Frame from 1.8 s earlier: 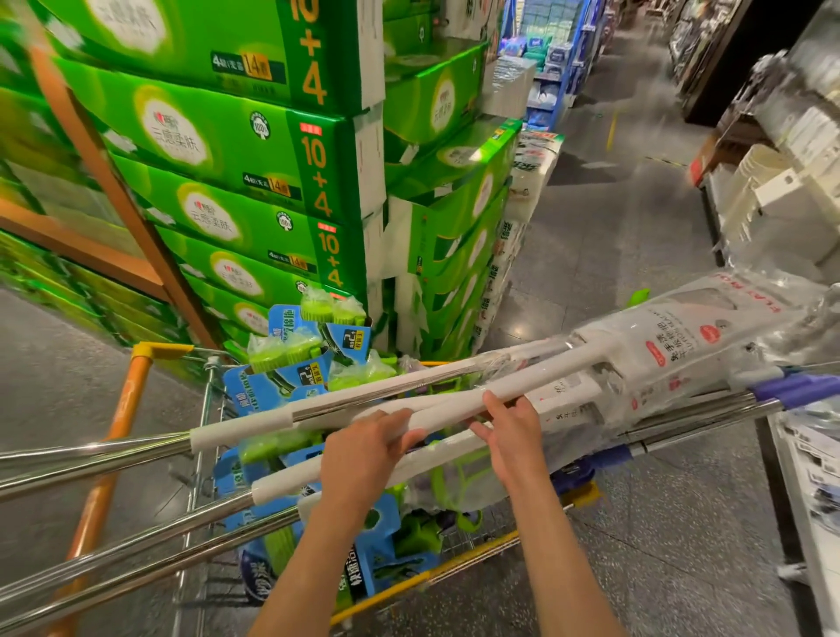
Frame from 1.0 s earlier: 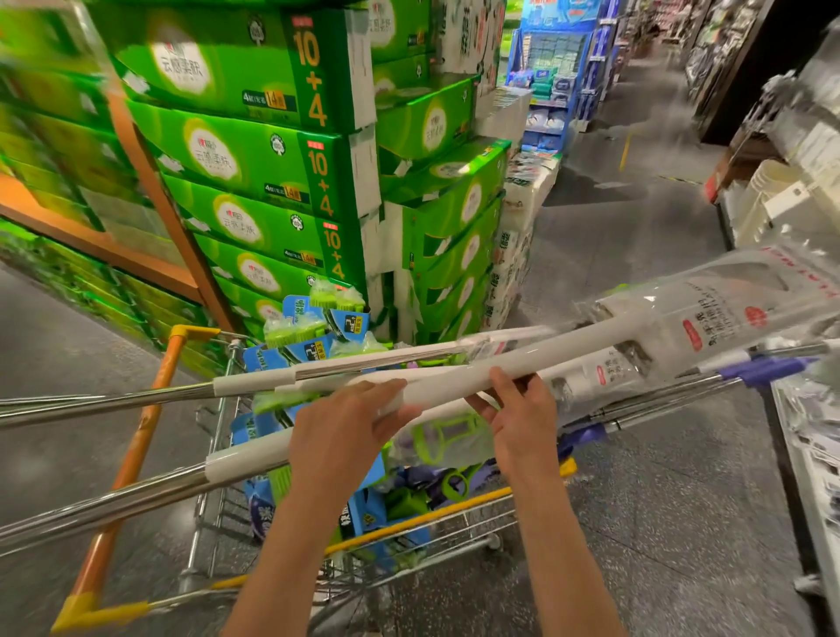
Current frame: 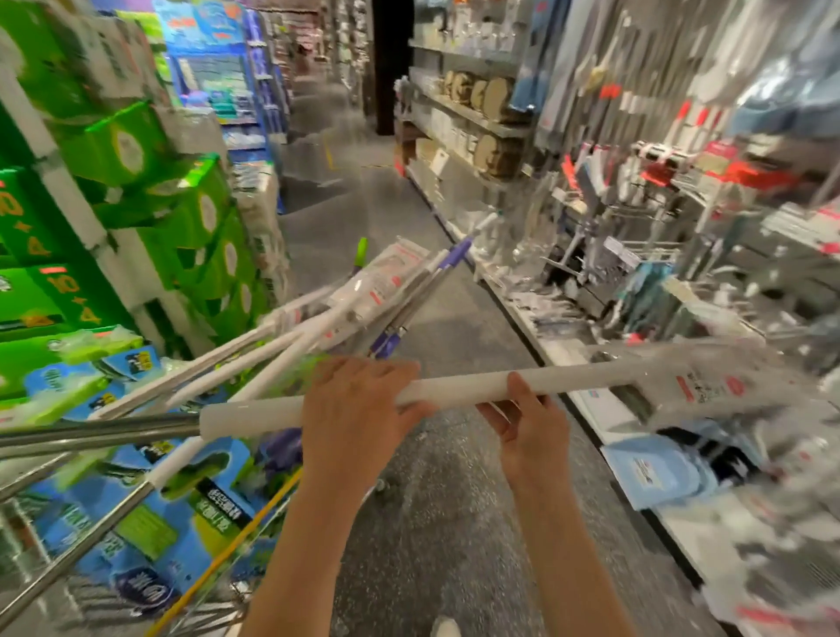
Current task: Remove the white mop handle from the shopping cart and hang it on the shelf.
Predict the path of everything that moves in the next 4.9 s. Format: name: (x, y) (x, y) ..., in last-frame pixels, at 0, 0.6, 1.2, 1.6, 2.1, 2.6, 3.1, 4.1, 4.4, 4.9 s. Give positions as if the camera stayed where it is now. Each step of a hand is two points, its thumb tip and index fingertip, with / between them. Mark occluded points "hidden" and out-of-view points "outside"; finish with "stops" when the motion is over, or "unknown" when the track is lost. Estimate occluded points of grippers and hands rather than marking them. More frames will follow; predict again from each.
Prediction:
white and steel flat mop with wrapped head: (427, 393) (585, 424) (806, 459) outside outside outside outside outside outside outside
left hand: (425, 415)/(410, 376) (545, 402)/(561, 444) outside outside outside outside outside outside outside outside
right hand: (506, 377)/(507, 373) (692, 485)/(695, 489) outside/(834, 570) outside outside outside outside outside outside outside

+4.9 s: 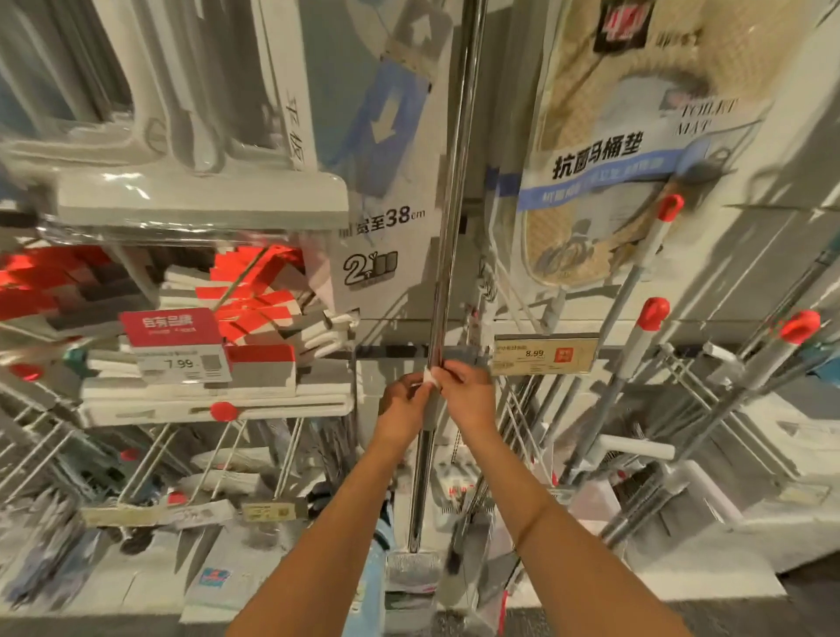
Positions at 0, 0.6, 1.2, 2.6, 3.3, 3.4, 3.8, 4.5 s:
white and steel flat mop with wrapped head: (430, 406) (444, 379) (439, 373) (432, 332) (448, 348) (450, 348) (446, 345) (428, 379)
left hand: (431, 379)/(422, 384) (443, 348)/(449, 344) (437, 343)/(446, 329) (429, 300)/(424, 283) (450, 316)/(453, 300) (452, 318)/(455, 306) (448, 313)/(454, 296) (414, 358)/(421, 348)
right hand: (430, 371)/(434, 367) (444, 331)/(444, 317) (443, 332)/(448, 324) (442, 283)/(443, 273) (463, 309)/(460, 299) (465, 309)/(463, 302) (453, 299)/(452, 296) (433, 340)/(426, 328)

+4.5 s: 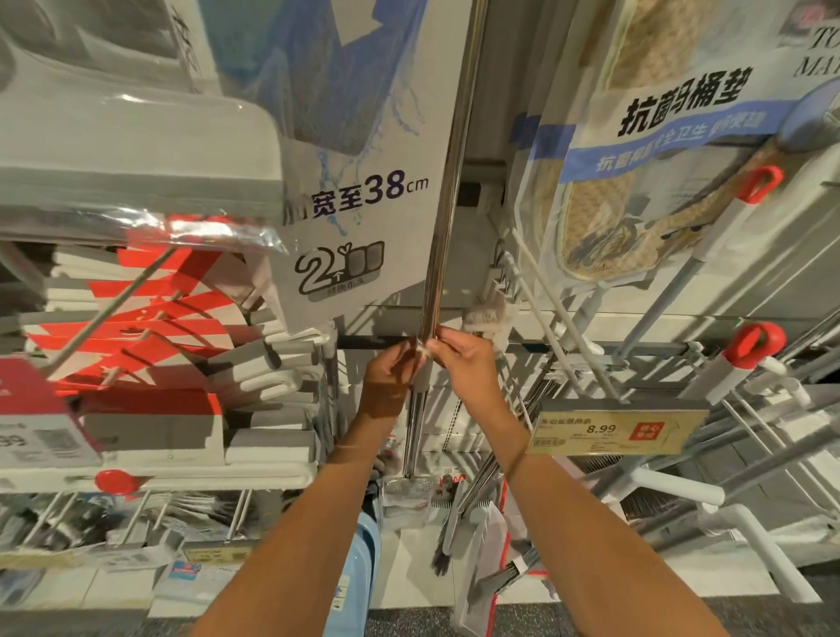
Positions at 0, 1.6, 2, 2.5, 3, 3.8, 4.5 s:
white and steel flat mop with wrapped head: (421, 374) (421, 339) (421, 338) (410, 339) (410, 339) (410, 339) hidden
left hand: (407, 364)/(416, 351) (417, 341)/(424, 339) (410, 323)/(417, 332) (403, 337)/(427, 333) (427, 524)/(425, 459) unknown
right hand: (431, 345)/(423, 331) (430, 317)/(434, 297) (428, 316)/(425, 312) (442, 324)/(439, 322) (488, 503)/(457, 424) unknown

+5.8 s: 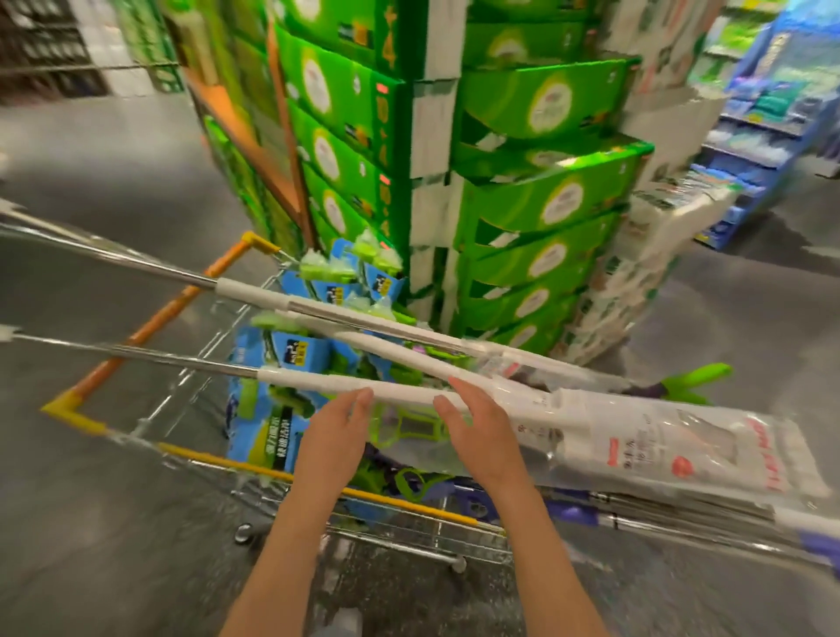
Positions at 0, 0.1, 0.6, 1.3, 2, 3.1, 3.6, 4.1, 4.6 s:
white and steel flat mop with wrapped head: (394, 393) (394, 393) (394, 393) (365, 369) (390, 390) outside outside hidden hidden
left hand: (367, 389)/(376, 391) (351, 392)/(359, 399) (324, 383)/(337, 394) (331, 358)/(339, 362) (326, 368)/(338, 365) (477, 616)/(489, 607) outside unknown
right hand: (436, 395)/(443, 374) (421, 395)/(429, 372) (393, 385)/(400, 374) (394, 366)/(393, 362) (422, 390)/(423, 372) outside unknown

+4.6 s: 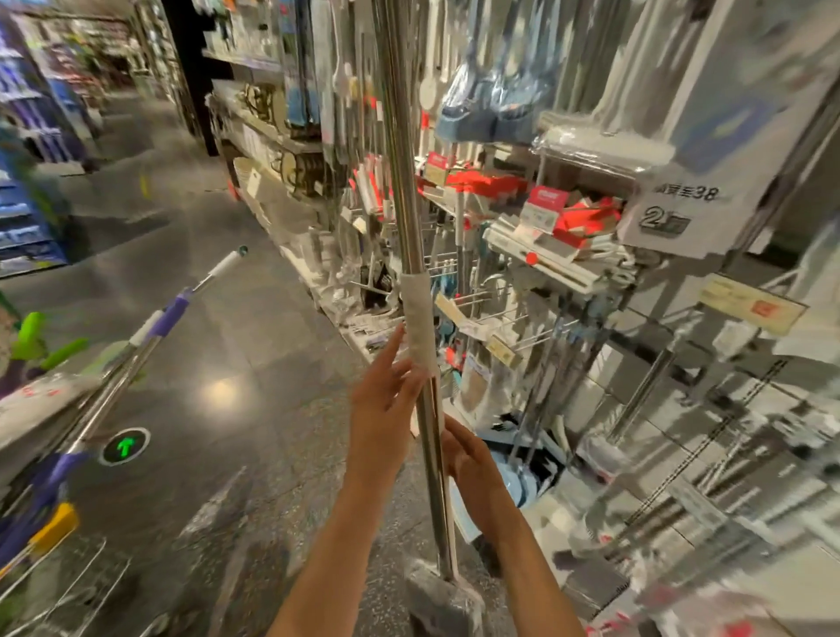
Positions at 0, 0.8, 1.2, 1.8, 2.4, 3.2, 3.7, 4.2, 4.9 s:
white and steel flat mop with wrapped head: (425, 374) (497, 343) (515, 364) (578, 336) (642, 318) (656, 331) (675, 341) (677, 331) (677, 346)
left hand: (421, 370)/(404, 322) (501, 352)/(501, 310) (509, 367)/(525, 338) (575, 334)/(593, 317) (644, 313)/(661, 308) (655, 333)/(661, 325) unknown
right hand: (435, 426)/(422, 417) (518, 311)/(530, 282) (533, 343)/(553, 319) (597, 311)/(629, 302) (657, 296)/(683, 289) (664, 321)/(685, 307) (675, 338)/(685, 329) (691, 324)/(689, 303) (690, 337)/(700, 328)

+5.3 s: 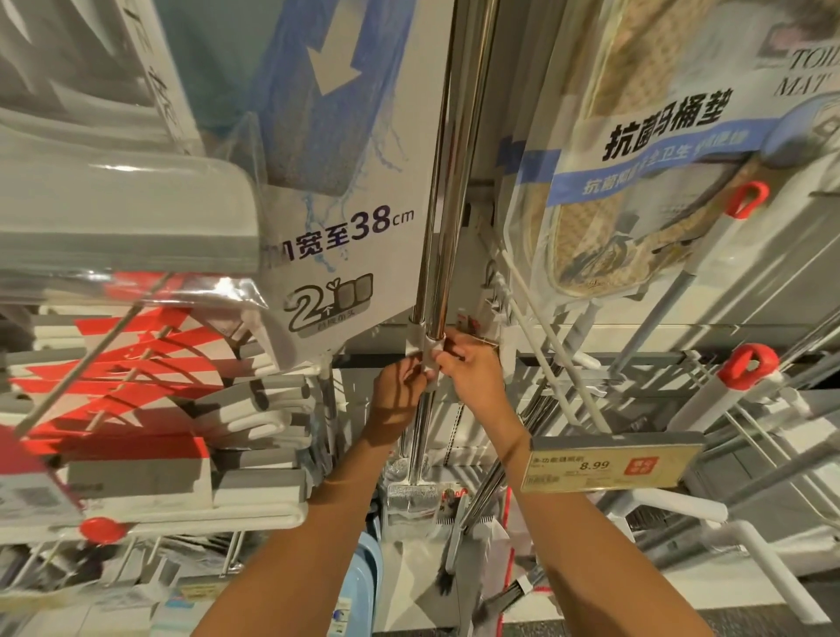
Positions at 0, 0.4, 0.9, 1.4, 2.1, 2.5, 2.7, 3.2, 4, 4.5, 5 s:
white and steel flat mop with wrapped head: (430, 372) (418, 369) (417, 372) (419, 369) (416, 395) (416, 395) (416, 395) hidden hidden hidden hidden
left hand: (440, 376)/(430, 368) (412, 363)/(424, 364) (419, 371)/(427, 360) (415, 360)/(426, 367) (407, 459)/(387, 422) outside/(278, 585) outside unknown
right hand: (438, 353)/(431, 350) (419, 349)/(417, 333) (422, 356)/(423, 335) (417, 344)/(423, 332) (427, 437)/(430, 402) outside/(345, 529) outside/(221, 632) unknown

